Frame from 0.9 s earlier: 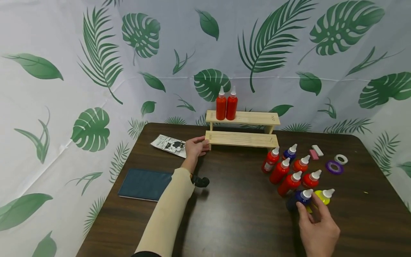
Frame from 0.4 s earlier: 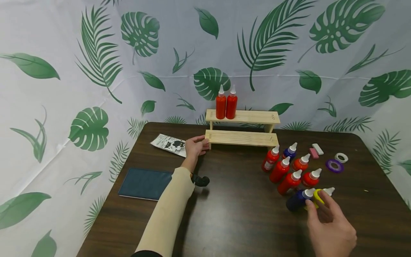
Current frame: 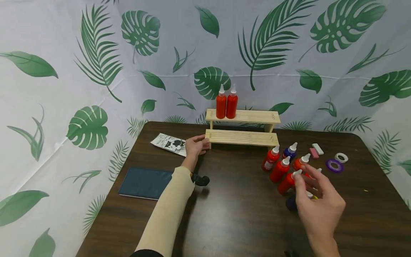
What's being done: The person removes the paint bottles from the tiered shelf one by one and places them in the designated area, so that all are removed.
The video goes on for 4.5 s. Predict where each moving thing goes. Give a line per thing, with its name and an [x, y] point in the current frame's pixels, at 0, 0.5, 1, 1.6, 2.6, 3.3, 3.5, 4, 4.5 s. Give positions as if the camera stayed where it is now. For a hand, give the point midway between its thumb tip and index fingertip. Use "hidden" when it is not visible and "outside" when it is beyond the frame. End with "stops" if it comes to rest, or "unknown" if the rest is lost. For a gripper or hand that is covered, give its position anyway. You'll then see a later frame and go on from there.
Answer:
red paint bottle: [232, 105] [232, 105] [232, 106] [236, 110] [256, 168] stops
right hand: [300, 168] [242, 114] [235, 97] [240, 102] [262, 161] [264, 161] [265, 162] [267, 155] [241, 126]

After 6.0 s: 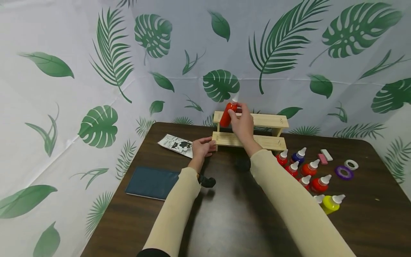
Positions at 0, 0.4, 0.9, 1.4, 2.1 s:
orange-red paint bottle: [228, 114] [232, 135] [261, 178] [277, 187] [280, 188]
right hand: [234, 106] [239, 129] [268, 175] [284, 184] [287, 186]

